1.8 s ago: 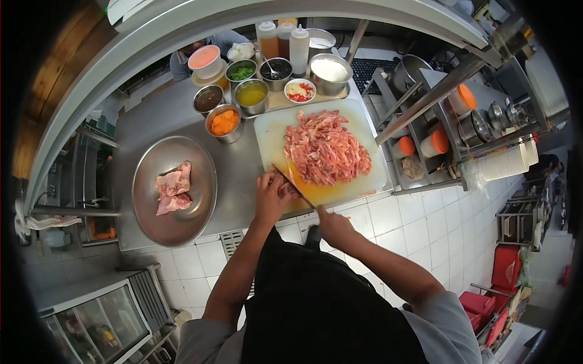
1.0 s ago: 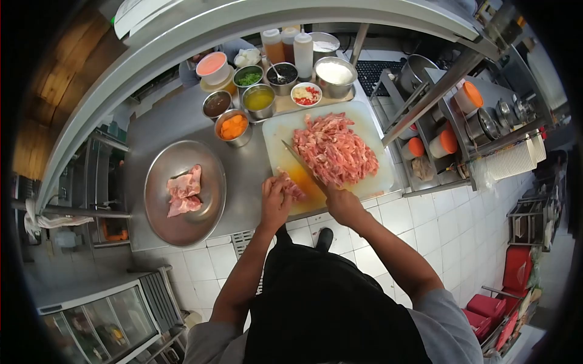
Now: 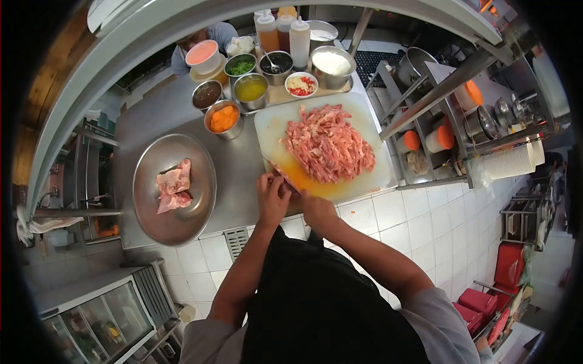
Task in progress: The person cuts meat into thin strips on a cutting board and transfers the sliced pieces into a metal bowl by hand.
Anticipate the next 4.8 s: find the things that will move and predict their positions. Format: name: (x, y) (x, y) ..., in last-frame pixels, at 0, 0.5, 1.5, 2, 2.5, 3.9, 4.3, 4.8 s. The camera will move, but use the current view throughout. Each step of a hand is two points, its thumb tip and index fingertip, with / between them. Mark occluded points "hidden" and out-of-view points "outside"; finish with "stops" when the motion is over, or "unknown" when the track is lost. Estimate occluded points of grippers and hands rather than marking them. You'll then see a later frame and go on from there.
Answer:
long kitchen knife: (290, 183) (304, 169) (292, 188) (309, 173) (314, 166) (295, 177) (286, 180) (297, 177)
right hand: (306, 205)/(307, 196) (317, 197)/(320, 188) (316, 219)/(317, 210) (330, 200)/(333, 192) (340, 196)/(342, 188) (320, 201)/(321, 194) (314, 206)/(314, 198) (320, 206)/(321, 197)

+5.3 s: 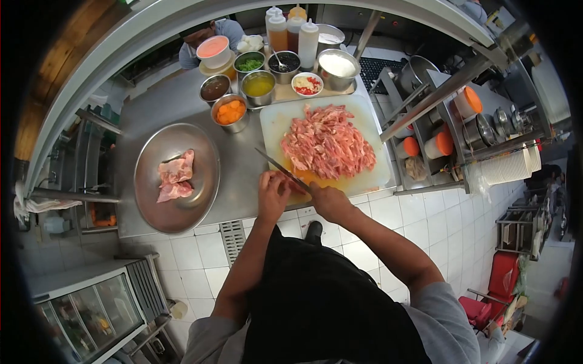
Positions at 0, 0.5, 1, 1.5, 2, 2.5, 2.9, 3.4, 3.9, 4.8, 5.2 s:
long kitchen knife: (288, 174) (313, 197) (292, 173) (322, 181) (316, 167) (310, 185) (321, 181) (296, 174) (307, 193) (311, 189) (300, 177)
small slab of raw meat: (291, 186) (290, 182) (289, 183) (293, 180) (304, 175) (298, 182) (295, 182) stops
left hand: (287, 185)/(284, 178) (287, 184)/(285, 176) (285, 184)/(285, 177) (286, 182)/(287, 176) (302, 186)/(306, 180) (296, 189)/(300, 183) (294, 190)/(299, 183) (285, 180)/(284, 174) stops
right hand: (314, 199)/(316, 191) (340, 229)/(342, 220) (315, 202)/(317, 195) (345, 207)/(349, 201) (341, 192)/(343, 184) (335, 213)/(338, 205) (347, 207)/(348, 200) (320, 203)/(321, 197) (331, 227)/(334, 219) (334, 217)/(336, 208) (322, 210)/(326, 201)

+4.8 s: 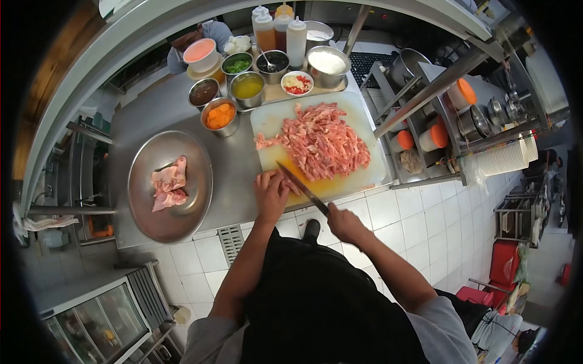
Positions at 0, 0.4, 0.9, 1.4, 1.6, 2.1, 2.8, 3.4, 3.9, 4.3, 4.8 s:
long kitchen knife: (306, 190) (294, 179) (294, 185) (298, 183) (306, 194) (309, 176) (295, 182) (297, 186) (301, 169) (292, 198) (344, 172)
left hand: (283, 184)/(283, 176) (283, 186)/(281, 178) (289, 189)/(287, 179) (292, 182)/(291, 176) (290, 183)/(289, 177) (290, 185)/(287, 179) (288, 182)/(286, 178) (287, 182)/(286, 176) (286, 185)/(288, 178) (233, 177)/(227, 162) (267, 143)/(268, 133)
right hand: (330, 218)/(332, 208) (318, 211)/(321, 202) (317, 218)/(319, 206) (317, 212)/(319, 203) (326, 226)/(327, 217) (326, 203)/(328, 196) (318, 214)/(319, 207) (318, 217)/(321, 211) (324, 195)/(323, 186) (322, 218)/(321, 209) (365, 199)/(367, 196)

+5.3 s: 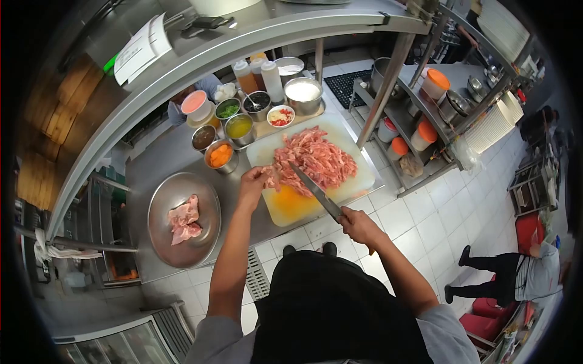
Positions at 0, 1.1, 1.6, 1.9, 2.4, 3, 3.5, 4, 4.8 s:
long kitchen knife: (320, 195) (277, 204) (299, 212) (293, 205) (296, 206) (360, 170) (351, 166) (333, 182) (250, 196)
pile of raw meat strips: (312, 160) (312, 160) (312, 160) (312, 160) (312, 160) (312, 160) (314, 161) (310, 159) (226, 172)
large raw meat chunks: (185, 219) (186, 218) (184, 213) (176, 206) (174, 216) (184, 248) stops
left hand: (269, 170)/(272, 172) (191, 239)/(183, 204) (192, 231)/(182, 207) (181, 217)/(173, 205) (176, 218)/(178, 216) (169, 198)/(158, 191) (308, 164)/(283, 153) (319, 160)/(297, 146) (213, 178)/(196, 170)
right hand: (340, 218)/(344, 220) (299, 226)/(306, 225) (314, 238)/(321, 239) (308, 232)/(316, 234) (311, 233)/(314, 236) (368, 198)/(374, 192) (353, 184)/(356, 184) (333, 183)/(335, 185) (250, 199)/(252, 197)

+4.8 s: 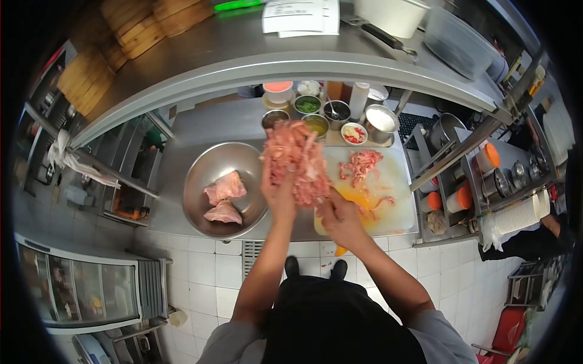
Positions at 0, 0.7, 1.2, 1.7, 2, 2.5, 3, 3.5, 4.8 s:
long kitchen knife: (322, 198) (259, 176) (407, 190) (387, 175) (398, 195) (383, 194) (383, 207) (396, 207) (257, 182)
pile of raw meat strips: (295, 164) (236, 192) stops
left hand: (293, 166)/(275, 151) (201, 191)/(202, 190) (336, 179)/(334, 166) (355, 155)/(347, 148) (352, 176)/(352, 176) (354, 148)/(354, 151) (359, 174)/(358, 168) (361, 184)/(362, 176) (224, 172)/(223, 167)
right hand: (323, 201)/(323, 200) (283, 184)/(287, 179) (418, 215)/(419, 211) (399, 193)/(398, 189) (412, 214)/(411, 210) (399, 217)/(399, 208) (379, 240)/(386, 229) (392, 230)/(389, 232) (267, 212)/(268, 212)

